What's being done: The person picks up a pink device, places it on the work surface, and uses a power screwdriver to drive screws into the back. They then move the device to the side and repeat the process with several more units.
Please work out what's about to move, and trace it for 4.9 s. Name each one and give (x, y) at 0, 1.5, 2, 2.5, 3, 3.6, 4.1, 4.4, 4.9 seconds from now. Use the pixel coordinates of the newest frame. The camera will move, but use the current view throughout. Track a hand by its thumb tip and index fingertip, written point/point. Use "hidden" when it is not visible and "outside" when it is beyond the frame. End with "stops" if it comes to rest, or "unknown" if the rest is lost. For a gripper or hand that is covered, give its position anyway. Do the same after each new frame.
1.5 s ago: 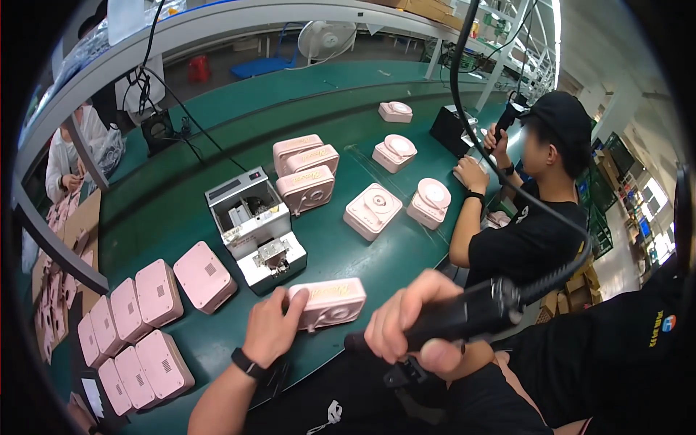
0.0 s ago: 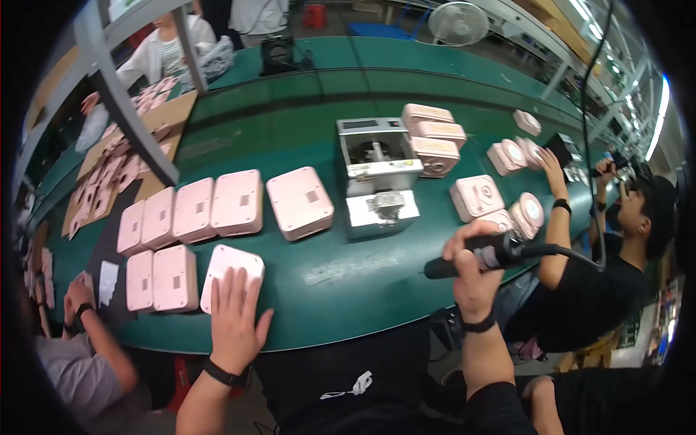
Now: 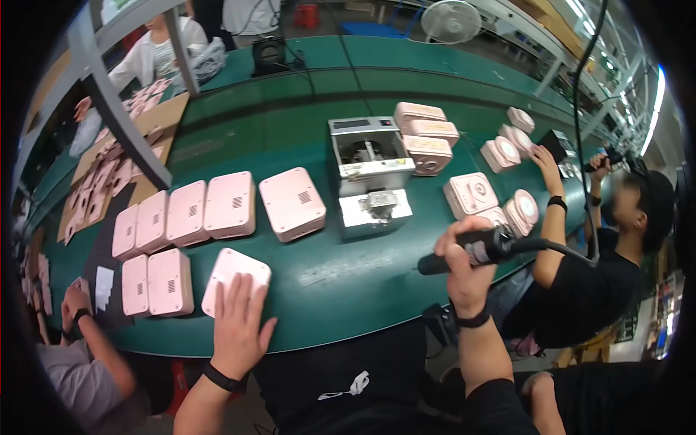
black power screwdriver: (472, 251) (458, 203) (470, 192) (450, 178) (447, 187) (448, 165) (413, 193) (409, 193) (402, 195)
pink square device: (236, 284) hidden (350, 255) stops
right hand: (449, 241)/(460, 226) (447, 189)/(445, 187) (462, 170)/(453, 167) (449, 154)/(440, 156) (440, 169)/(433, 168) (448, 136)/(435, 136) (399, 182)/(396, 171) (395, 181)/(395, 170) (388, 190)/(389, 180)

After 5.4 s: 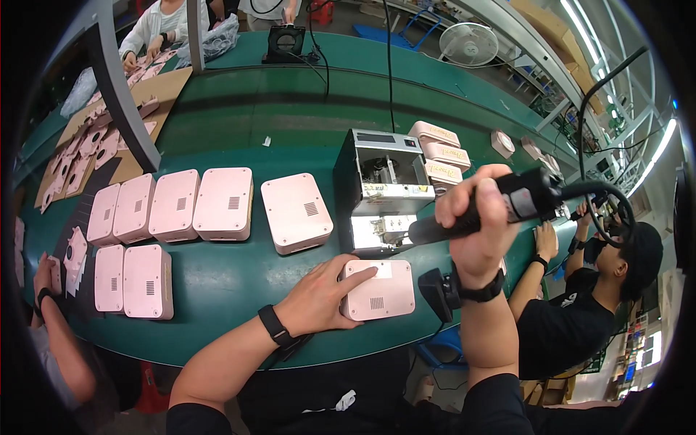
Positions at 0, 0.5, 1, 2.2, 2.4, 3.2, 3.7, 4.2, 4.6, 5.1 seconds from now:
black power screwdriver: (486, 209) (499, 284) (481, 301) (483, 201) (494, 233) (494, 282) (498, 223) (489, 214) (476, 255) (430, 310)
right hand: (491, 179)/(479, 173) (508, 283)/(488, 261) (479, 300)/(469, 279) (490, 173)/(476, 169) (498, 209)/(482, 206) (505, 275)/(488, 263) (514, 199)/(495, 192) (502, 188)/(484, 183) (507, 236)/(475, 227) (437, 317)/(428, 278)

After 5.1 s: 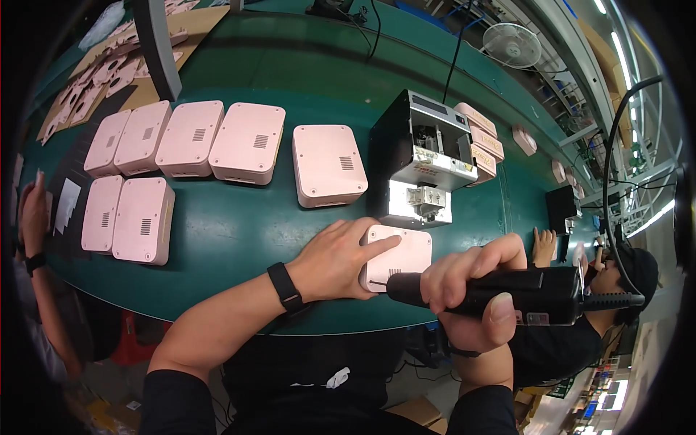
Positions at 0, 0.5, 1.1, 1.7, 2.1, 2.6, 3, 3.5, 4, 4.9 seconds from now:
black power screwdriver: (489, 294) (480, 298) (574, 334) (560, 353) (534, 343) (500, 276) (511, 258) (561, 190) (529, 209) (504, 228)
pink square device: (397, 259) (391, 265) (383, 273) (470, 249) (462, 244) stops
pink square device: (329, 164) (329, 164) (329, 164) (329, 164) (329, 164) (309, 200) (366, 282) (379, 258) (377, 262) (376, 264)
right hand: (506, 301)/(484, 259) (495, 308)/(475, 267) (617, 350)/(604, 311) (584, 359)/(574, 337) (554, 341)/(545, 326) (499, 264)/(505, 253) (523, 240)/(519, 234) (572, 160)/(557, 157) (528, 184)/(518, 180) (500, 211)/(495, 202)

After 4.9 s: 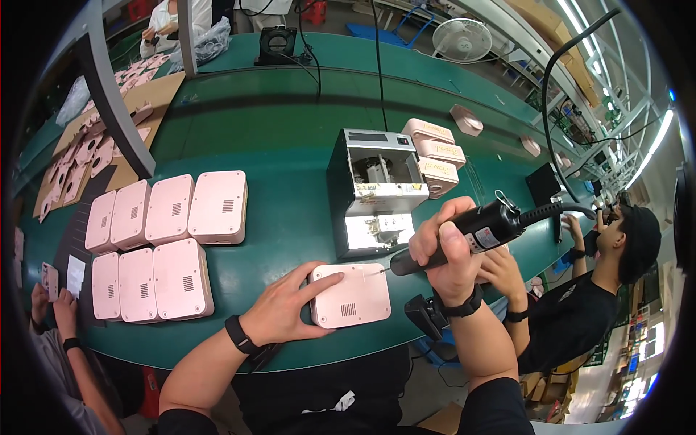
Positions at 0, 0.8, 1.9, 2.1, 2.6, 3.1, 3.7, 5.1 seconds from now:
black power screwdriver: (457, 239) (473, 212) (462, 224) (460, 224) (452, 211) (464, 191) (431, 224) (422, 226)
pink square device: (350, 295) (374, 288) stops
left hand: (329, 329)/(340, 277) (352, 321)/(370, 269) (352, 321)/(369, 269) (352, 321)/(370, 268) (354, 319)/(372, 268) stops
right hand: (446, 225)/(444, 216) (470, 187)/(459, 186) (461, 204)/(450, 199) (452, 213)/(443, 203) (447, 187)/(441, 187) (472, 161)/(458, 163) (424, 207)/(414, 196) (417, 214)/(407, 200)

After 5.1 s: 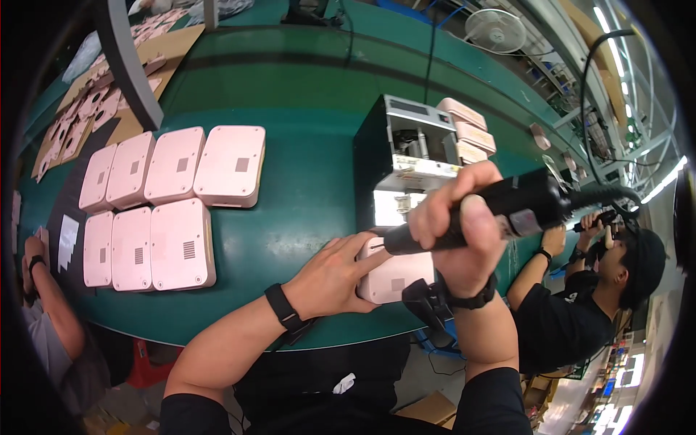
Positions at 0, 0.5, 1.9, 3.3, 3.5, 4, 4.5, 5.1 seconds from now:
black power screwdriver: (478, 215) (520, 190) (519, 299) (524, 287) (527, 280) (521, 204) (502, 318) (473, 322)
right hand: (479, 202)/(462, 184) (528, 162)/(514, 158) (529, 302)/(515, 270) (532, 282)/(519, 266) (545, 276)/(529, 257) (536, 177)/(518, 174) (516, 331)/(499, 282) (470, 334)/(467, 285)

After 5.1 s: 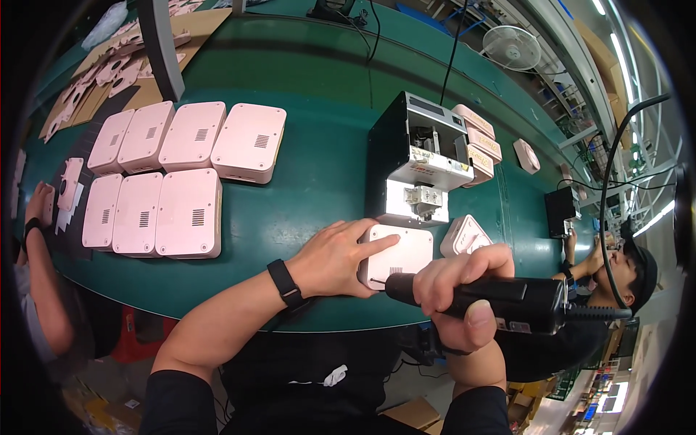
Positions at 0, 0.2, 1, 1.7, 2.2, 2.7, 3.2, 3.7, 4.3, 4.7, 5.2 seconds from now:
black power screwdriver: (478, 299) (487, 288) (495, 352) (484, 366) (483, 375) (507, 349) (519, 296) (540, 232) (530, 208) (511, 216) (505, 215)
pink square device: (396, 257) (395, 256) (397, 275) (465, 299) (501, 254) (517, 253) stops
pink square device: (189, 213) (189, 213) (189, 213) (189, 213) (189, 213) (189, 213) (347, 285) (397, 265) (390, 252) stops
left hand: (369, 287)/(397, 238) (370, 286)/(398, 238) (364, 272)/(368, 238) (437, 304)/(455, 268) (491, 281)/(504, 245) (292, 249)/(275, 199) (325, 318)/(350, 287) (365, 300)/(385, 246) (359, 287)/(380, 236) (360, 288)/(382, 238) (364, 289)/(386, 238)
right hand: (477, 306)/(472, 267) (517, 299)/(497, 260) (494, 351)/(490, 336) (481, 360)/(483, 352) (480, 368)/(483, 360) (525, 357)/(520, 327) (521, 297)/(526, 272) (554, 208)/(546, 202) (540, 179)/(530, 177) (514, 191)/(510, 189) (506, 204)/(504, 196)

